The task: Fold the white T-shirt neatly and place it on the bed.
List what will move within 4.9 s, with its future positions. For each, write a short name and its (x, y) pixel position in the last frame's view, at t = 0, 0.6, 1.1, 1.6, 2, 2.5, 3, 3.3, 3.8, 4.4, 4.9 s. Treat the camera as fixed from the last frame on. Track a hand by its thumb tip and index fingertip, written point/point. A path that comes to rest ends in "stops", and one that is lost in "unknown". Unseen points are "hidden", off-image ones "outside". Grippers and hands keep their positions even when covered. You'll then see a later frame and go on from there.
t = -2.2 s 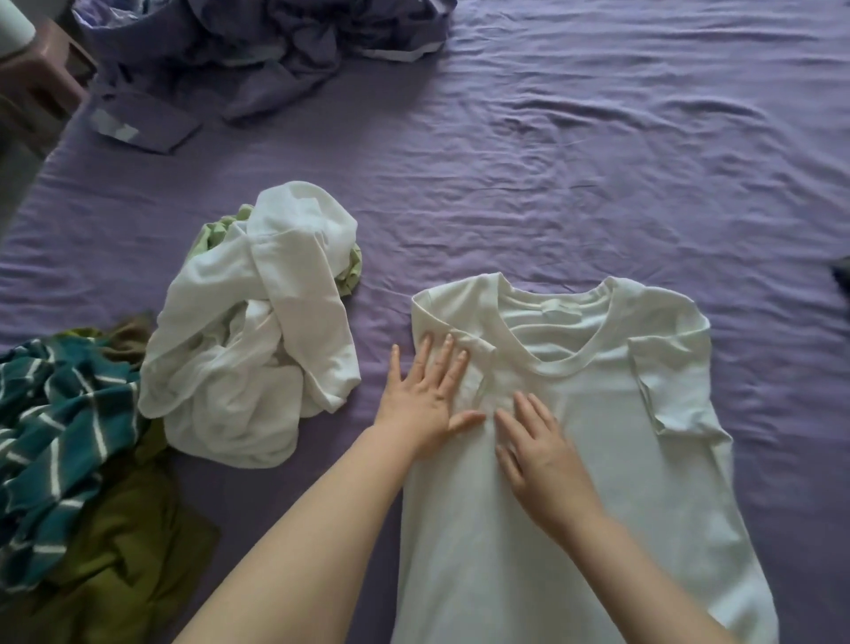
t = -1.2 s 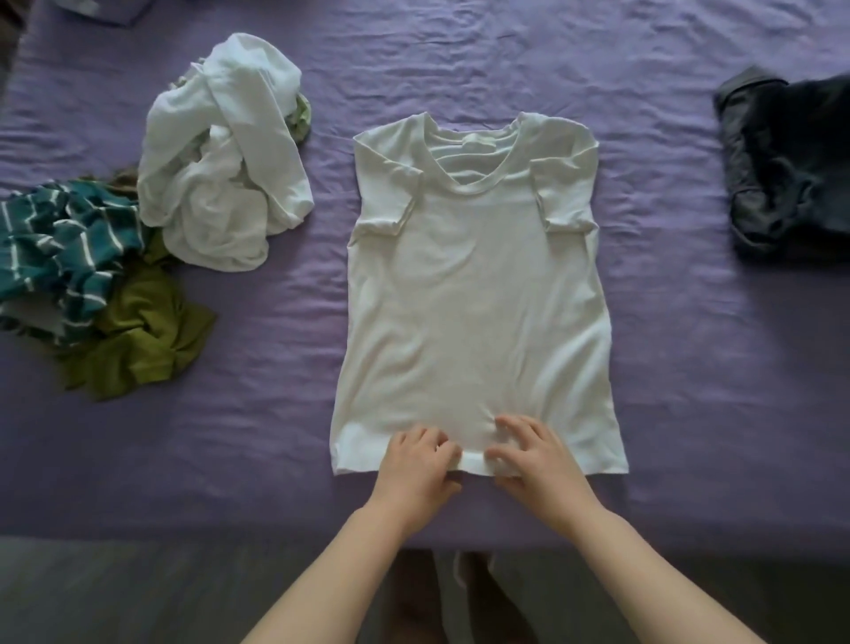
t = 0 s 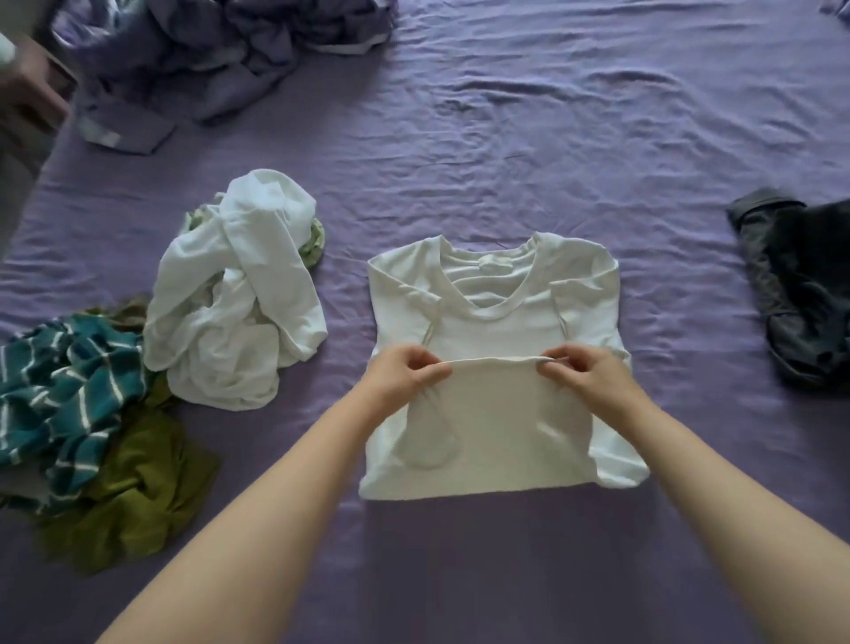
white scoop-neck T-shirt: (495, 385) (496, 332) (495, 336) (507, 325) (502, 336) (503, 327) (511, 320) (509, 316) (565, 310) (562, 328) (594, 306)
left hand: (449, 366)/(444, 372) (447, 226)/(442, 229) (462, 312)/(445, 277) (411, 251)/(396, 232) (469, 288)/(484, 275) (462, 282)/(444, 253) (398, 264)/(371, 270) (401, 252)/(410, 265) (563, 213)/(584, 228) (539, 294)/(487, 262) (550, 250)/(549, 241)
right hand: (537, 364)/(535, 361) (531, 231)/(530, 229) (521, 330)/(531, 286) (609, 244)/(609, 251) (608, 247)/(612, 254) (485, 273)/(491, 248) (422, 294)/(421, 274) (409, 274)/(414, 244) (589, 276)/(580, 217) (593, 303)/(611, 300) (638, 273)/(640, 270)

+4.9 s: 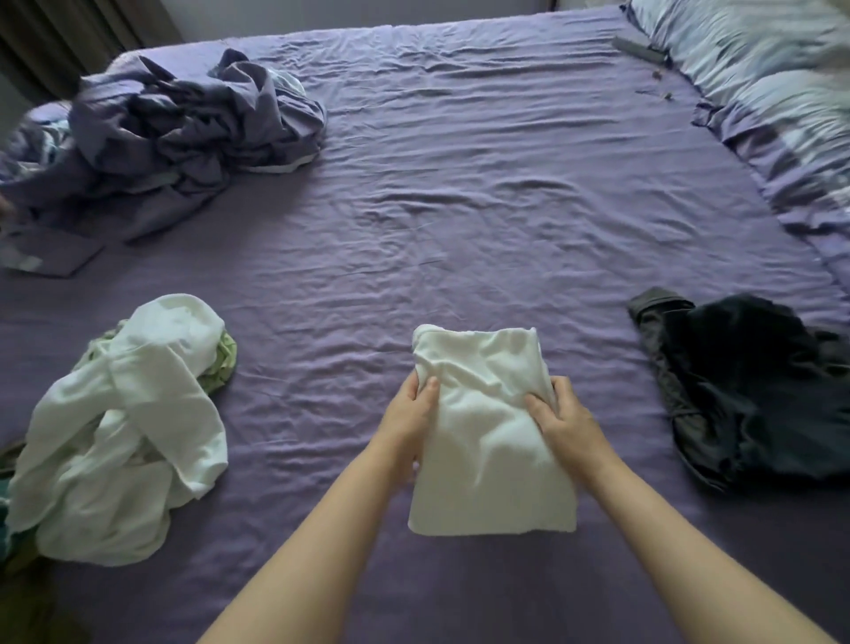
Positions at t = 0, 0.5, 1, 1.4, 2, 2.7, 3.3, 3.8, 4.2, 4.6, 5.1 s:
white scoop-neck T-shirt: (487, 432) (636, 453) (841, 423) (790, 394) (757, 362) stops
left hand: (438, 376)/(442, 362) (572, 371)/(579, 351) (848, 401)/(785, 320) (787, 398)/(710, 321) (758, 419)/(735, 382) outside/(828, 484) outside unknown
right hand: (528, 394)/(532, 389) (713, 403)/(716, 384) outside (839, 367)/(843, 328) (816, 396)/(791, 372) outside unknown

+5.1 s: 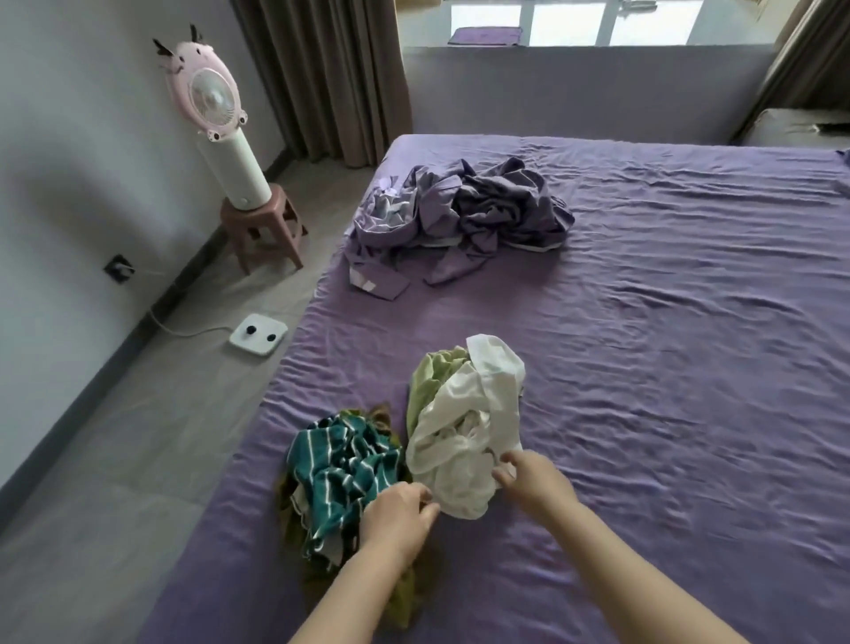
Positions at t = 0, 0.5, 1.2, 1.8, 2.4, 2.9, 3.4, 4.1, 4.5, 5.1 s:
white crew-neck T-shirt: (469, 425) (469, 429) (525, 383) (602, 411) (785, 474) outside outside outside outside outside
left hand: (440, 496)/(433, 489) (433, 455)/(419, 401) (517, 318)/(524, 255) (565, 184)/(560, 175) outside unknown
right hand: (495, 465)/(501, 461) (470, 427)/(485, 399) (605, 282)/(601, 268) outside outside unknown

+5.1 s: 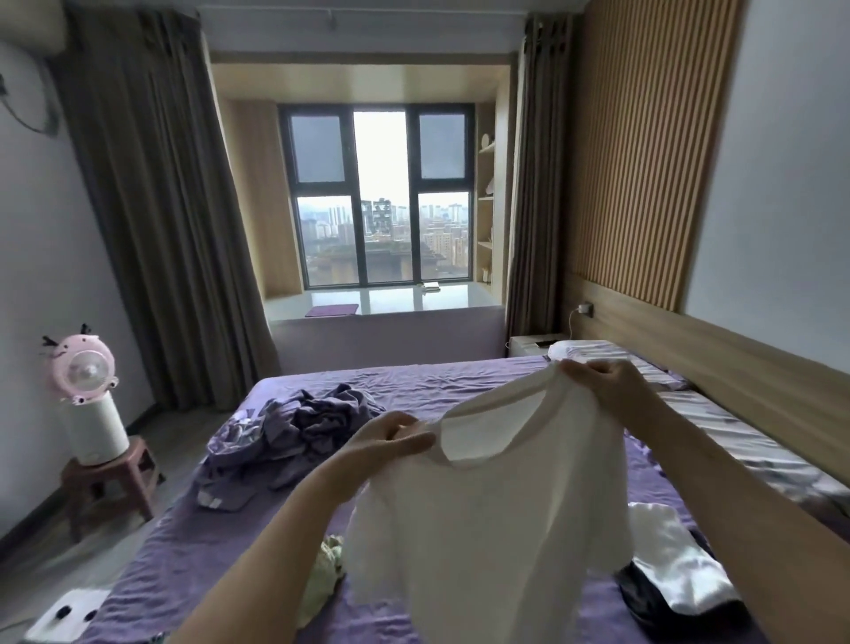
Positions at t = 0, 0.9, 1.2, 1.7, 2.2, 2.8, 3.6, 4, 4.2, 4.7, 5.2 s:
white crew-neck T-shirt: (494, 531) (507, 553) (506, 599) outside outside outside outside outside outside outside outside
left hand: (436, 442)/(422, 441) (412, 422)/(409, 430) (409, 464)/(401, 473) (401, 534)/(391, 548) (433, 589)/(426, 600) (422, 567)/(415, 572) (482, 619)/(484, 605) (498, 587)/(486, 575) (511, 563)/(512, 546) (524, 586)/(521, 570) (557, 620)/(546, 601)
right hand: (560, 361)/(574, 390) (569, 406)/(566, 416) (574, 440)/(597, 477) (593, 514)/(608, 536) (558, 586)/(567, 599) (513, 556)/(514, 562) (516, 585)/(528, 582) (523, 568)/(535, 566) (538, 586)/(545, 566) (551, 586)/(569, 568) (563, 611)/(585, 590)

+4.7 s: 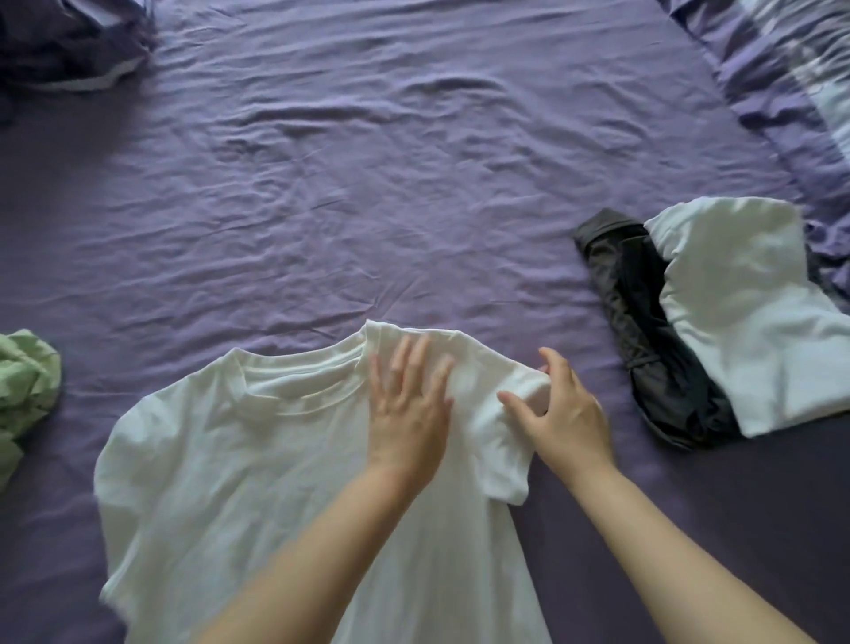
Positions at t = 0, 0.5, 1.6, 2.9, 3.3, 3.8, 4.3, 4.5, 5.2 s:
white crew-neck T-shirt: (332, 538) (331, 549) (346, 614) (358, 622) (328, 589) (282, 598) (255, 611) (284, 598) (304, 608)
left hand: (446, 396)/(444, 360) (505, 466)/(487, 407) (497, 543)/(490, 484) (297, 591)/(299, 518) (151, 457)/(98, 412) (117, 446)/(94, 447) (66, 541)/(86, 511) (100, 569)/(115, 506) (83, 589)/(39, 568)
right hand: (502, 392)/(542, 348) (518, 434)/(565, 388) (522, 605)/(525, 614) outside/(352, 578) (190, 520)/(190, 450) (135, 525)/(160, 433) (94, 563)/(130, 465) (90, 568)/(127, 469) (161, 628)/(202, 520)

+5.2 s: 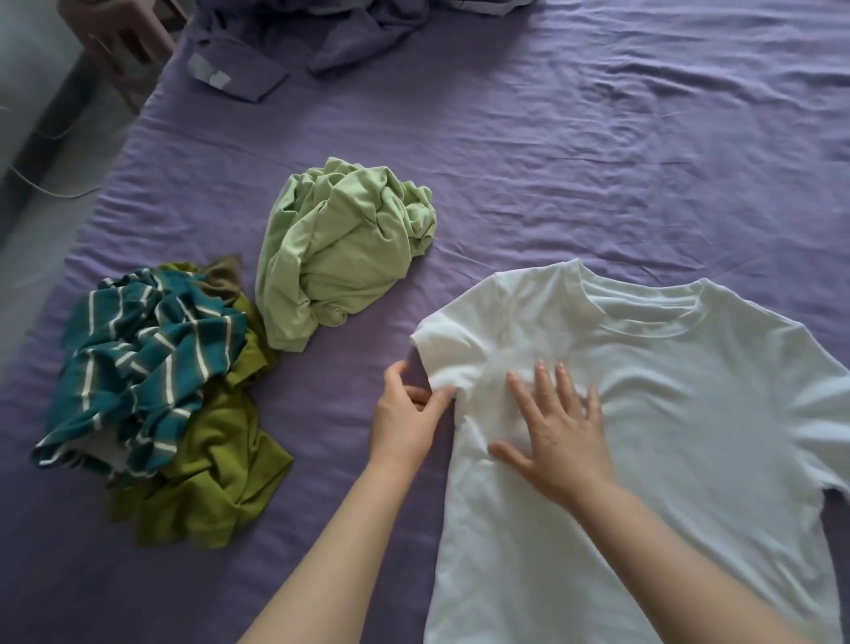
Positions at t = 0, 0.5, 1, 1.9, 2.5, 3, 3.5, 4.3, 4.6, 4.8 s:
white crew-neck T-shirt: (637, 478) (647, 537) (652, 549) (644, 527) (633, 467) (630, 458) (629, 465) (627, 456) (635, 465) (646, 470)
left hand: (449, 386)/(406, 360) (486, 595)/(452, 555) outside/(395, 591) (519, 501)/(505, 434) (470, 329)/(449, 332) (516, 321)/(528, 313) (563, 374)/(534, 322) (806, 460)/(779, 358) (772, 428)/(745, 363) (729, 419)/(708, 366)
right hand: (489, 442)/(512, 381) outside/(578, 583) outside/(646, 631) (544, 519)/(544, 458) (470, 371)/(495, 318) (540, 380)/(553, 347) (592, 410)/(598, 378) (845, 433)/outside (841, 406)/outside outside

